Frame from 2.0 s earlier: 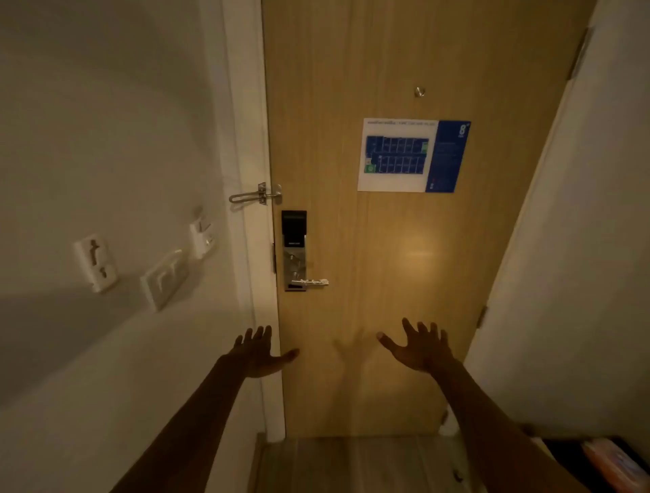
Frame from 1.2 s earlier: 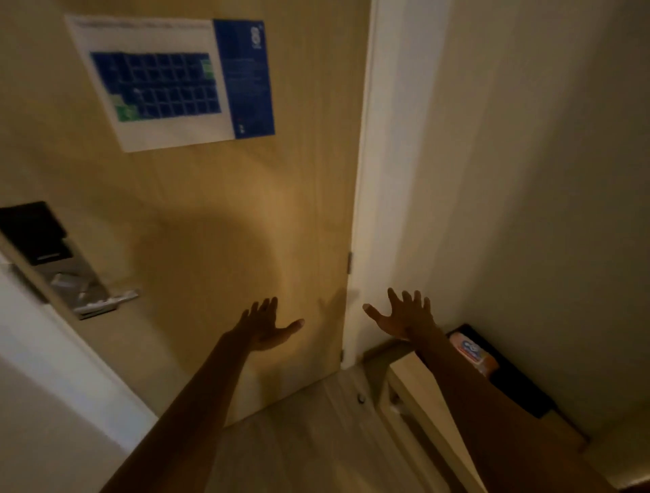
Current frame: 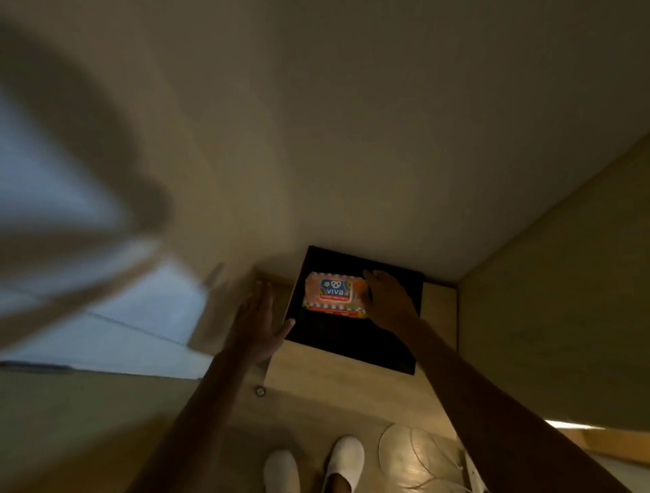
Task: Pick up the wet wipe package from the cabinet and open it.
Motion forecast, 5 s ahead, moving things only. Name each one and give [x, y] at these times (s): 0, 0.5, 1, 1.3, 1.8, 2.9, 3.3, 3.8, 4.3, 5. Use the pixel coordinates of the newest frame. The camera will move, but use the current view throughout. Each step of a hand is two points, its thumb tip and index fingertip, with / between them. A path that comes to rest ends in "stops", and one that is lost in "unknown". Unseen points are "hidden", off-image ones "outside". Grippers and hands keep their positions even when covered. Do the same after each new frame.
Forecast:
left hand: [292, 318]/[267, 281] [314, 304]/[303, 275] [321, 301]/[315, 276] [320, 302]/[311, 272] [319, 302]/[311, 272] [325, 297]/[320, 267] stops
right hand: [361, 291]/[368, 269] [337, 301]/[344, 280] [334, 301]/[339, 275] [335, 306]/[339, 282] [337, 293]/[341, 280] [336, 290]/[337, 286] [333, 293]/[335, 288] [336, 306]/[338, 283] [341, 306]/[343, 296] [333, 301]/[335, 286]

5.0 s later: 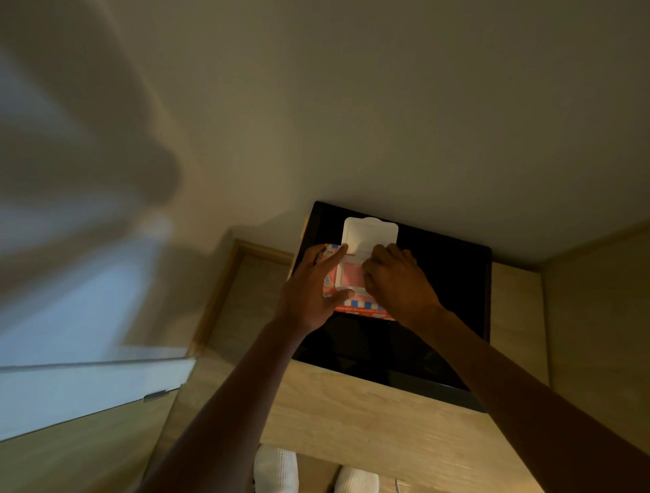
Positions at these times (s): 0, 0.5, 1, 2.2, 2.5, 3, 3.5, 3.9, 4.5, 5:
pink wet wipe package: [361, 284] [361, 285] [363, 285] [363, 285] [365, 286] [372, 285] [371, 285] [372, 285] [389, 314] [389, 314]
white wet wipe: hidden hidden hidden hidden [369, 272] [389, 255] [409, 239] [441, 215] [537, 164] hidden
left hand: [351, 286]/[340, 243] [351, 289]/[341, 245] [351, 289]/[341, 244] [354, 290]/[340, 241] [360, 291]/[345, 242] [365, 294]/[346, 246] [365, 293]/[344, 246] [366, 296]/[346, 250] [473, 224]/[450, 186] unknown
right hand: [364, 293]/[367, 269] [365, 290]/[362, 272] [368, 293]/[367, 272] [372, 265]/[367, 265] [376, 268]/[374, 269] [407, 221]/[405, 226] [443, 200]/[439, 202] [515, 127]/[516, 127] outside unknown

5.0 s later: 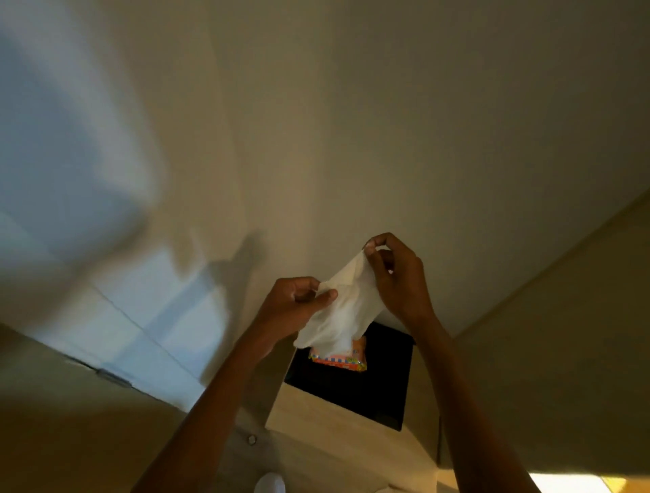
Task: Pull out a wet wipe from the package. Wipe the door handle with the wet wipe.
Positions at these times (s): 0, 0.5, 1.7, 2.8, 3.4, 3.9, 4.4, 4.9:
white wet wipe: [341, 307] [250, 355] hidden hidden hidden hidden hidden hidden
left hand: [333, 295]/[330, 301] [222, 316]/[228, 328] unknown
right hand: [370, 247]/[366, 252] [261, 303]/[258, 300] unknown

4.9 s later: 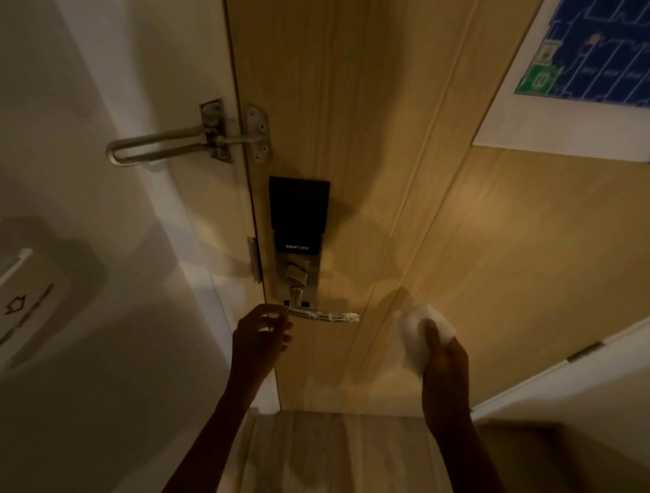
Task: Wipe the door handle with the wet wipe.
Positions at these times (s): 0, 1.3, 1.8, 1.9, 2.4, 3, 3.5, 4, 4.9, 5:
white wet wipe: [420, 333] [339, 338] [342, 309] [322, 310] [318, 318] [343, 328] [327, 326] [299, 318] [293, 312] [293, 309]
left hand: [288, 317]/[288, 312] [295, 306]/[293, 295] [294, 304]/[292, 298] [289, 300]/[292, 301] [289, 299]/[289, 298] [287, 302]/[287, 296] [291, 296]/[289, 295] [291, 296]/[289, 293] [278, 264]/[270, 259] [279, 264]/[272, 250]
right hand: [429, 326]/[417, 319] [342, 306]/[333, 311] [351, 303]/[347, 293] [324, 308]/[323, 296] [315, 319]/[321, 305] [338, 325]/[344, 324] [329, 336]/[328, 324] [296, 317]/[297, 312] [283, 304]/[298, 311] [284, 304]/[298, 312]

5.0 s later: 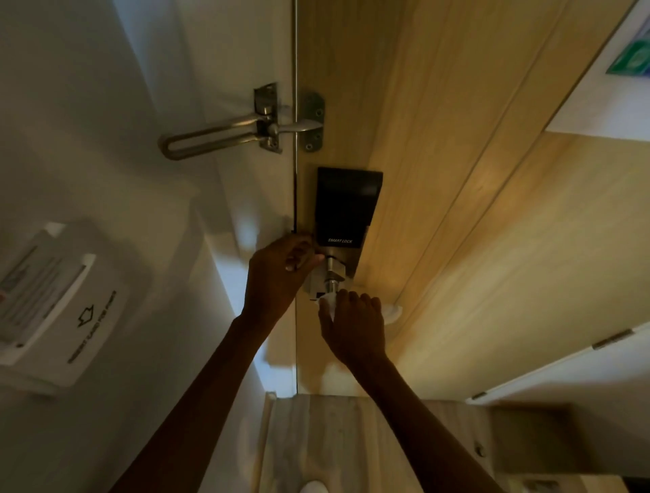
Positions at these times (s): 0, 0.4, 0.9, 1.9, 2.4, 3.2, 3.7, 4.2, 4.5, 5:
white wet wipe: [330, 303] [328, 290] [325, 293] [329, 293] [333, 300] [362, 311] [417, 275] [371, 319] [379, 315] [366, 310]
left hand: [320, 258]/[311, 244] [317, 257]/[308, 245] [313, 260]/[305, 252] [312, 267]/[308, 277] [313, 268]/[310, 282] [312, 267]/[308, 273] stops
right hand: [322, 298]/[334, 306] [324, 302]/[332, 311] [326, 290]/[332, 290] [321, 291]/[336, 296] [331, 317]/[339, 314] [359, 316]/[365, 296] [406, 273]/[405, 259] [358, 329]/[371, 303] [357, 325]/[367, 301] [355, 317]/[367, 305]

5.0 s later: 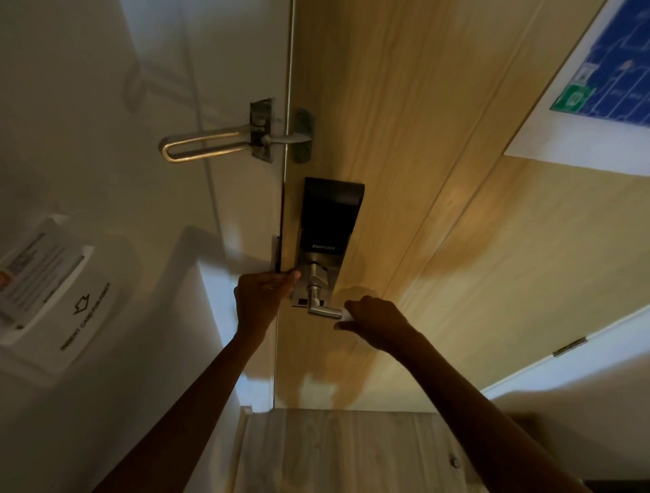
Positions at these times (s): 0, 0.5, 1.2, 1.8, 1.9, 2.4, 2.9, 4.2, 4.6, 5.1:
white wet wipe: [346, 315] [349, 315] [374, 303] [379, 319] [374, 312] [359, 320] [346, 319] [354, 308] [329, 293] [318, 300]
left hand: [296, 275]/[292, 279] [295, 274]/[292, 279] [296, 273]/[291, 284] [294, 273]/[288, 292] [294, 273]/[288, 291] [295, 275]/[290, 293] [295, 275]/[289, 292] [295, 273]/[292, 289] stops
right hand: [336, 322]/[347, 311] [339, 321]/[349, 312] [376, 304]/[381, 285] [372, 324]/[376, 312] [361, 326]/[365, 311] [349, 327]/[352, 318] [355, 330]/[352, 319] [355, 305]/[351, 301] [334, 289]/[332, 284] [327, 299]/[317, 290]

